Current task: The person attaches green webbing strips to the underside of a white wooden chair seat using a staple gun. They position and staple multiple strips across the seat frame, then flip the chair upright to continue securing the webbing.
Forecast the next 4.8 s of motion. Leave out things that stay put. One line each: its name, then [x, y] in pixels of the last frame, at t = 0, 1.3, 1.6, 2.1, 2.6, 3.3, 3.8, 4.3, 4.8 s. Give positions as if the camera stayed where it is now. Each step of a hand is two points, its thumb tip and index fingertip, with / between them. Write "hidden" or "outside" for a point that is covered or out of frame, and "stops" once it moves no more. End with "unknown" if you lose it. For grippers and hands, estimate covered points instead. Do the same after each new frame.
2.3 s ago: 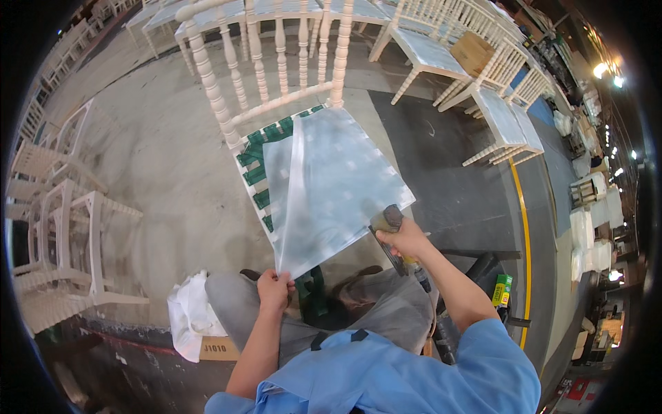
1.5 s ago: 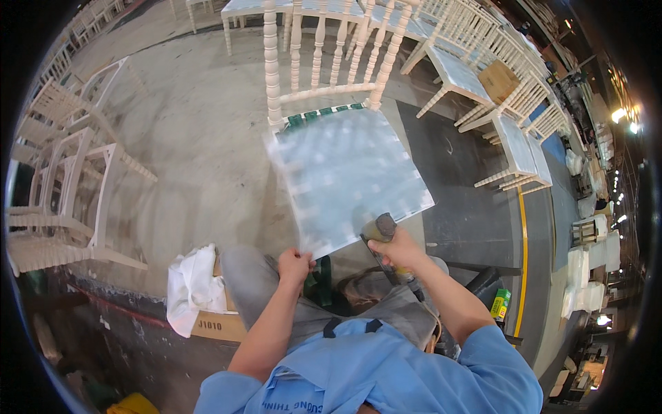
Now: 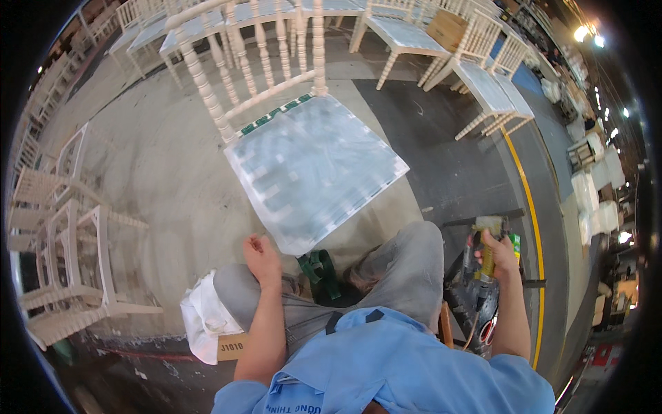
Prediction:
white spindle chair with green webbing: [292, 135] [288, 128] [272, 142] [261, 160] [268, 151] stops
thin white fabric sheet: [316, 174] [316, 166] [314, 174] [309, 170] [309, 170] [312, 167] [320, 166] [322, 162] [323, 152]
yellow pneumatic staple gun: [486, 246] [490, 282] stops
left hand: [266, 237]/[257, 236] [258, 185]/[272, 182] [274, 215]/[290, 205] [273, 240]/[271, 244] [280, 210]/[270, 210] [250, 214]/[251, 226] [248, 208]/[249, 216] [247, 196]/[252, 202] [252, 185]/[258, 189]
right hand: [484, 229]/[481, 228] [378, 214]/[381, 209] [353, 195]/[352, 203] [359, 224]/[359, 207] [370, 229]/[375, 227] [363, 225]/[365, 215] [375, 224]/[375, 213] [372, 211]/[374, 207] [366, 213]/[368, 209]

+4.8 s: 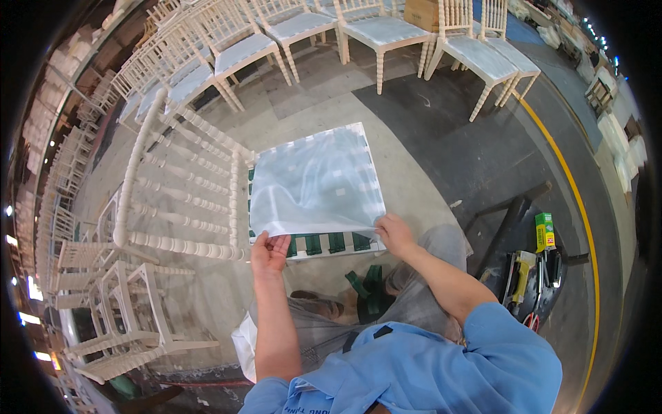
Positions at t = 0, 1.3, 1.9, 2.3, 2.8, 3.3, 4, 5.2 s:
white spindle chair with green webbing: [263, 194] [263, 194] [263, 194] [263, 194] [263, 194] [263, 194] [263, 194] [264, 211]
thin white fabric sheet: [316, 186] [308, 199] [317, 199] [316, 199] [314, 201] [316, 199] [312, 201] [320, 208]
yellow pneumatic staple gun: [520, 276] [520, 276] [520, 276] [520, 276] [520, 276] [523, 272] [398, 231] [461, 249]
left hand: [264, 230]/[270, 232] [262, 264]/[259, 268] [378, 243]/[377, 241] [378, 246]/[378, 242] [376, 256]/[379, 247] [374, 265]/[382, 245] [375, 266]/[384, 247] [281, 245]/[282, 252]
right hand: [375, 231]/[377, 226] [382, 242]/[380, 239] [390, 245]/[389, 235] [390, 245]/[389, 243] [488, 241]/[490, 237] [517, 272]/[522, 269] [411, 250]/[399, 232] [453, 254]/[454, 241]

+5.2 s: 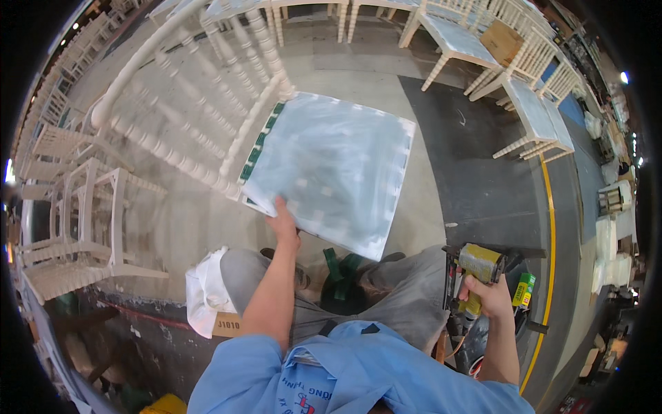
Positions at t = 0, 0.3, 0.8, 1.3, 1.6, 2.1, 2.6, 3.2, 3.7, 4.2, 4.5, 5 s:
white spindle chair with green webbing: [274, 150] [283, 135] [280, 126] stops
thin white fabric sheet: [333, 171] [329, 168] [321, 169] [318, 164] [312, 164] [313, 164] [314, 166] [310, 164] [305, 164] [306, 160] [307, 160] [314, 171]
yellow pneumatic staple gun: [474, 275] [454, 249] [426, 238] [307, 223] [295, 222] [299, 225] [291, 192] [272, 195] [276, 194] [278, 198] [279, 197] [269, 169]
left hand: [278, 194]/[273, 201] [263, 174]/[257, 190] [289, 215]/[287, 223] [292, 215]/[293, 222] [294, 216]/[292, 221] [295, 215]/[294, 223] [267, 188]/[269, 195] [270, 192]/[271, 199] [273, 194]/[271, 202] [273, 195]/[272, 200] [274, 194]/[271, 201] [253, 174]/[255, 177]
right hand: [463, 277]/[464, 263] [445, 261]/[450, 223] [424, 255]/[422, 215] [334, 235]/[304, 216] [322, 232]/[294, 219] [322, 231]/[293, 220] [315, 208]/[288, 186] [296, 206]/[269, 195] [298, 207]/[271, 192] [297, 208]/[272, 197] [297, 207]/[271, 197] [286, 186]/[262, 169]

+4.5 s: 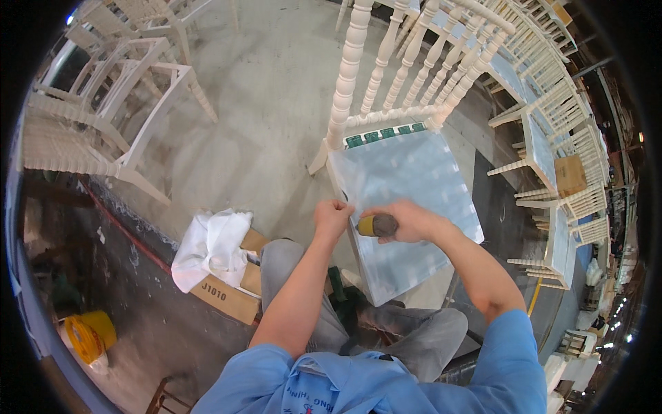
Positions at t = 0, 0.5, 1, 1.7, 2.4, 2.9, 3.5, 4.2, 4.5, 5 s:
thin white fabric sheet: [403, 199] [400, 210] [401, 209] [403, 210] [394, 210] [399, 208] [403, 208] [402, 210] [397, 210] [406, 220]
yellow pneumatic staple gun: [378, 225] [391, 197] [373, 182] [363, 184] [408, 193] [408, 193] [412, 186] [380, 154] [351, 150] [399, 148]
left hand: [353, 207]/[346, 212] [342, 175]/[341, 178] [344, 173]/[336, 176] [342, 169]/[339, 174] [333, 161]/[334, 164] [341, 163]/[341, 166] [335, 165]/[333, 167] [337, 162]/[336, 165] [333, 161]/[334, 162] [339, 159]/[346, 166]
right hand: [384, 241]/[364, 216] [393, 220]/[378, 188] [375, 203]/[361, 175] [366, 204]/[355, 185] [400, 162]/[400, 152] [347, 161]/[341, 158] [413, 164]/[419, 160] [376, 172]/[372, 154] [358, 171]/[348, 149] [394, 167]/[395, 152]

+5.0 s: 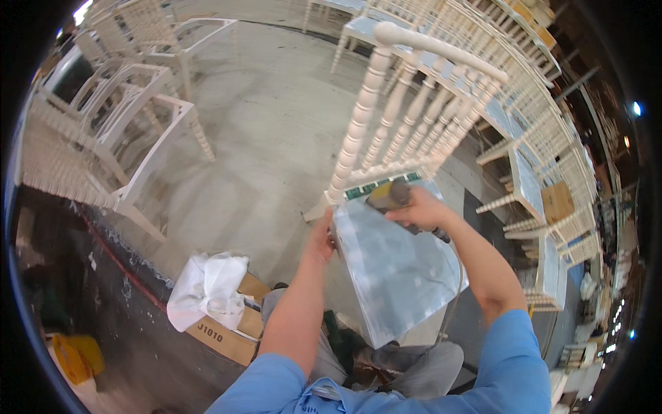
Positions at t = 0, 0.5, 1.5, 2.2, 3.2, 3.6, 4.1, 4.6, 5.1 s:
white spindle chair with green webbing: [385, 197] [413, 207] [405, 208] [422, 198] [479, 222] [462, 59] outside outside outside
thin white fabric sheet: [398, 264] [405, 253] [408, 253] [439, 253] [458, 247] [434, 97] outside outside outside
yellow pneumatic staple gun: [393, 201] [544, 369] [454, 413] hidden hidden hidden hidden hidden hidden
left hand: [332, 208]/[338, 214] [339, 204]/[345, 204] [305, 174]/[289, 150] [346, 11]/[345, 24] [565, 125]/[561, 134] unknown
right hand: [388, 218]/[388, 201] [561, 360]/[549, 357] [465, 409]/[470, 410] [427, 352]/[433, 344] [593, 289]/[581, 271] unknown

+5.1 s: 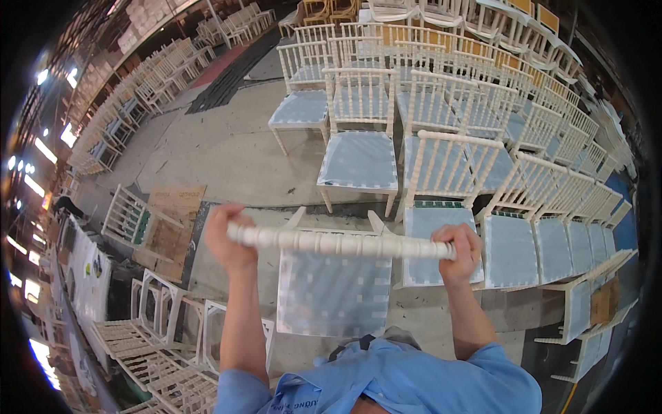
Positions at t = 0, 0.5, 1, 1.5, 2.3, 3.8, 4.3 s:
white spindle chair with green webbing: [336, 264] [343, 234] [352, 223] stops
thin white fabric sheet: [333, 292] [344, 263] [349, 255] stops
bare white chair frame: [233, 347] [233, 347] [233, 347] [188, 376] [253, 389] outside [497, 406]
left hand: [217, 214]/[237, 211] [270, 167]/[276, 168] [373, 411]/[378, 412] outside [268, 406]/[264, 408] [541, 398]/[544, 396] [535, 400]/[554, 386]
right hand: [459, 230]/[446, 242] [395, 162]/[392, 170] [409, 135]/[406, 144] [417, 168]/[425, 166] [331, 248]/[333, 246] outside outside

